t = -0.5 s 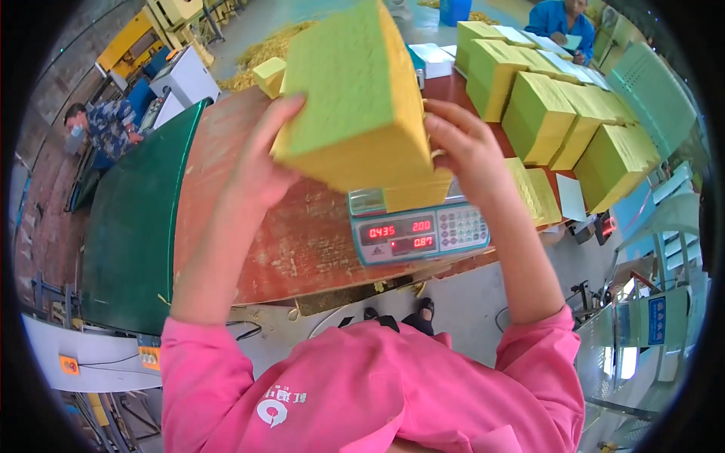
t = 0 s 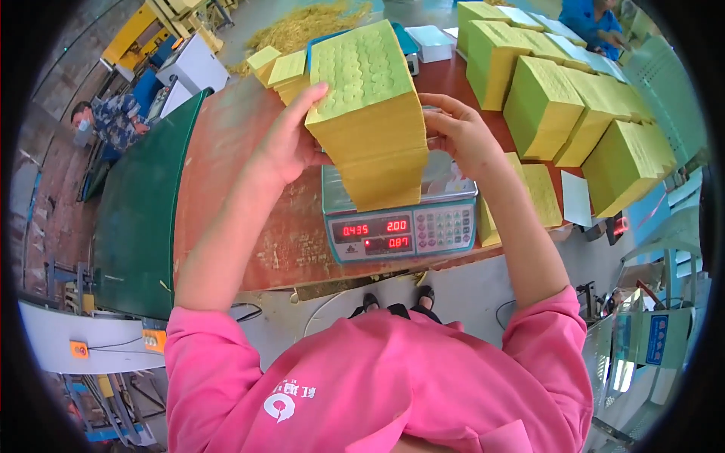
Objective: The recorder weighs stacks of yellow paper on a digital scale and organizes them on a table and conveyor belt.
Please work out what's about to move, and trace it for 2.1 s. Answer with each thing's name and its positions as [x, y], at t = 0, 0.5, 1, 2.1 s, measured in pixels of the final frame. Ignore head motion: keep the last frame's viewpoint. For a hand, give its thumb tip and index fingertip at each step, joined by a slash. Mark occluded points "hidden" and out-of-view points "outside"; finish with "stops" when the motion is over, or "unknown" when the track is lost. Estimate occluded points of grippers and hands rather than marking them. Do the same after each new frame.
left hand: [321, 81]/[342, 89] [304, 79]/[330, 91] [296, 93]/[324, 101] [342, 113]/[354, 112]
right hand: [423, 112]/[414, 101] [414, 118]/[406, 103] [432, 110]/[423, 101] [411, 98]/[396, 104]

